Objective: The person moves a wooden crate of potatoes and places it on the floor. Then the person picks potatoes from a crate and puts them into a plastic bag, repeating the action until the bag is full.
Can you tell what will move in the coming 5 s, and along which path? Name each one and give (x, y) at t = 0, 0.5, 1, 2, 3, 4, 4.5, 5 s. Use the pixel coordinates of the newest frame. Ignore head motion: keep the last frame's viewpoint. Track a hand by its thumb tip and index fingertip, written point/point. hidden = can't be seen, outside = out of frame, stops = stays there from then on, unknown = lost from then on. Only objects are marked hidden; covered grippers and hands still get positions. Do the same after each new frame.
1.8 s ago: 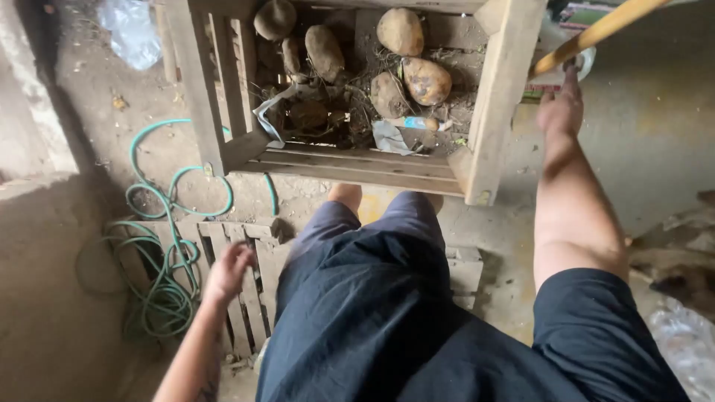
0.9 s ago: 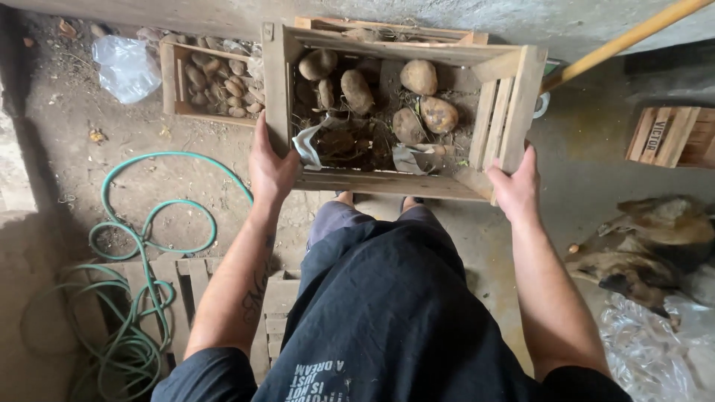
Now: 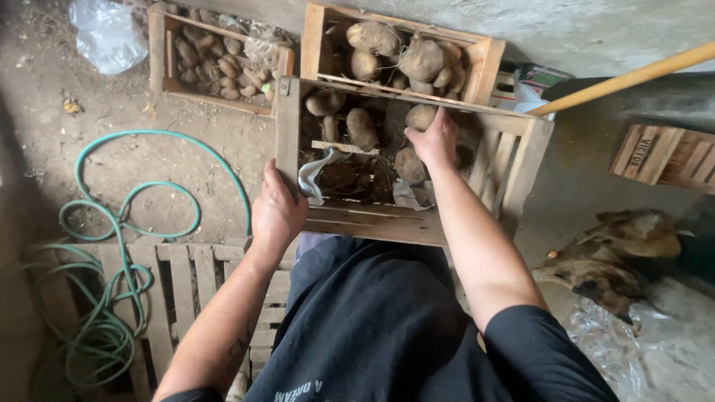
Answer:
weathered grey wooden crate: (404, 160) (413, 159) (414, 154) (410, 162) (424, 159) (412, 164) (416, 161) (416, 160)
round pale potato: (422, 117) (414, 85) hidden hidden hidden hidden hidden hidden
oblong brown potato: (361, 128) (361, 128) (359, 131) (395, 49) hidden hidden hidden hidden
round dark potato: (325, 102) (325, 102) (325, 102) (325, 102) (342, 104) hidden hidden hidden
right hand: (407, 133)/(437, 110) (401, 105)/(430, 71) (352, 163)/(365, 128) (427, 51)/(422, 50) (335, 112)/(359, 102) (425, 59)/(423, 55) (407, 183)/(398, 160) (378, 174)/(371, 159)

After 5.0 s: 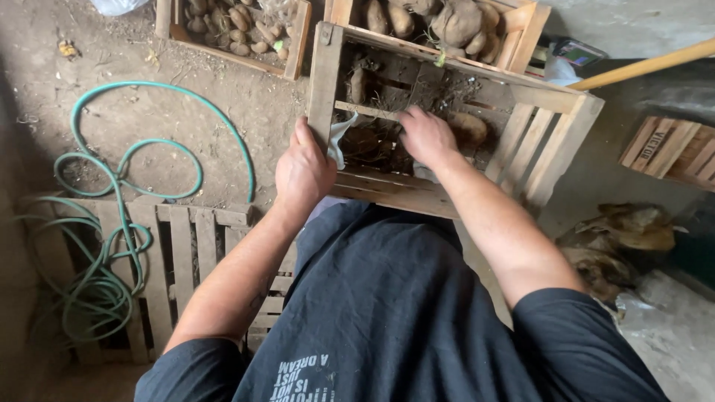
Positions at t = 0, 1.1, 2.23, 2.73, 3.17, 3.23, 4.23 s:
weathered grey wooden crate: (447, 123) (444, 124) (391, 117) (371, 115) (380, 121) (388, 119) (452, 129)
small narrow potato: (357, 85) (388, 112) (523, 141) hidden hidden hidden hidden
left hand: (328, 159)/(303, 119) (325, 156)/(299, 117) (308, 158)/(292, 138) (322, 150)/(310, 124) (306, 147)/(289, 129) (305, 147)/(289, 126) (332, 141)/(310, 111)
right hand: (403, 136)/(396, 120) (386, 125)/(391, 111) (528, 135)/(520, 144) unknown

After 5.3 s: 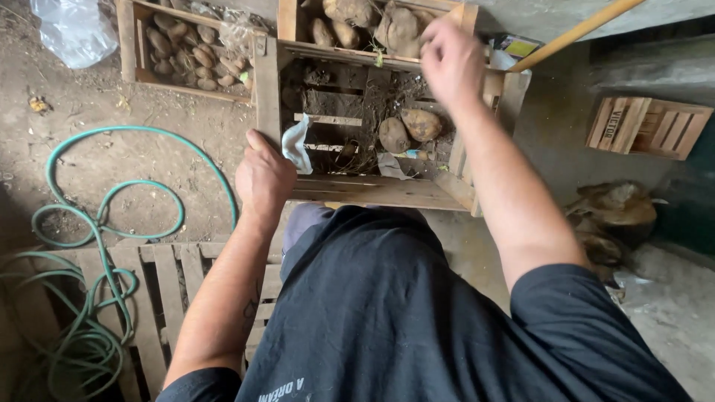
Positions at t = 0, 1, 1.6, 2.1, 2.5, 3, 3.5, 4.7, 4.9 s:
weathered grey wooden crate: (385, 123) (389, 123) (389, 126) (395, 128) (391, 128) (389, 141) (393, 126) (391, 138) (395, 135)
round greyish potato: (393, 134) (386, 153) (393, 153) stops
small brown potato: hidden hidden hidden hidden hidden hidden hidden (358, 145) (296, 133)
crumpled white paper strip: (296, 143) (296, 143) (296, 143) (328, 154) (361, 129) stops
left hand: (281, 147)/(256, 138) (287, 159)/(255, 135) (285, 163)/(253, 135) (285, 162)/(253, 135) (285, 149)/(254, 135) (309, 148)/(306, 139) (298, 142)/(295, 142) (373, 167)/(346, 153) (331, 164)/(308, 119)
right hand: (432, 51)/(428, 47) (396, 144)/(393, 143) (386, 163)/(391, 153) (335, 152)/(332, 141) (473, 162)/(531, 133) (463, 171)/(499, 153) (468, 168)/(499, 151) (470, 166)/(502, 146) (470, 165)/(502, 144)

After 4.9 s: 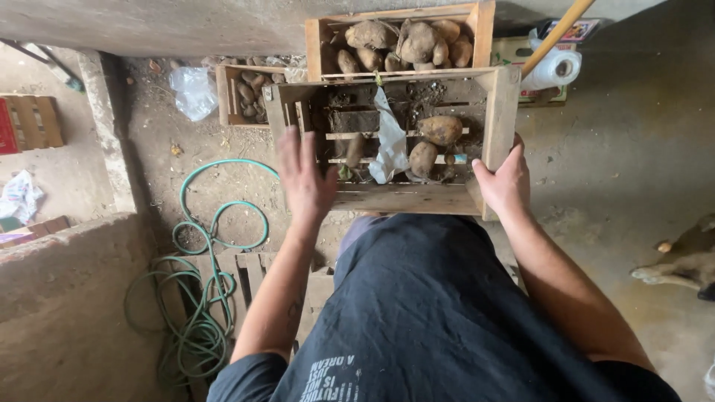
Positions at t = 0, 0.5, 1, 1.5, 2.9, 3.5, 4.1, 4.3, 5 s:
weathered grey wooden crate: (393, 140) (379, 158) (227, 168) (47, 112) outside outside outside outside outside
left hand: (335, 171)/(305, 133) (288, 203)/(278, 189) (89, 255)/(80, 242) (238, 318)/(248, 318) outside outside outside outside outside
right hand: (473, 161)/(512, 136) (455, 152)/(488, 142) (284, 152)/(299, 146) (79, 81)/(102, 77) outside outside outside outside outside

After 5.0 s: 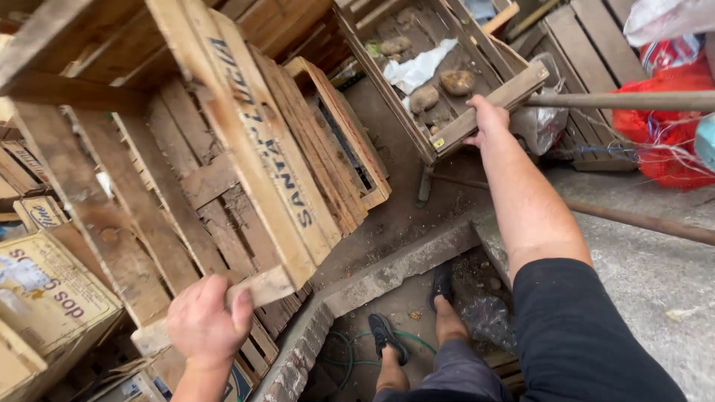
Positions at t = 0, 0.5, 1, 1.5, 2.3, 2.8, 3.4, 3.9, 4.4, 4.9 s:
weathered grey wooden crate: (436, 61) (448, 74) (422, 64) (423, 76) (423, 76) (423, 76) hidden hidden hidden hidden
right hand: (469, 106)/(480, 112) (460, 117)/(465, 125) (438, 59)/(452, 70) (387, 233)/(390, 239) (486, 394)/(506, 380) outside outside outside outside outside

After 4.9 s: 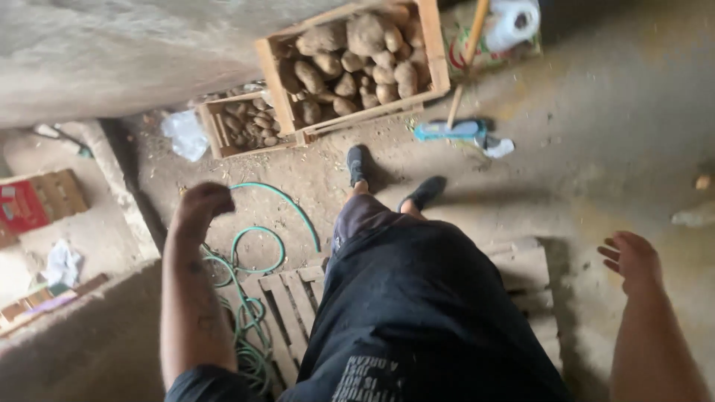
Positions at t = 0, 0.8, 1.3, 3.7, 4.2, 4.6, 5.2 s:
light wooden crate of large potatoes: (355, 65) (356, 58) (369, 67) (262, 88) stops
wooden crate of small potatoes: (246, 123) (246, 123) (246, 123) hidden (259, 123) (265, 122) (246, 128)
left hand: (230, 193)/(230, 188) (307, 132)/(307, 119) (321, 103)/(314, 91) unknown
right hand: (612, 234)/(614, 234) (421, 94)/(459, 74) (410, 86)/(441, 73) (254, 103)/(257, 86) (268, 101)/(264, 89) stops

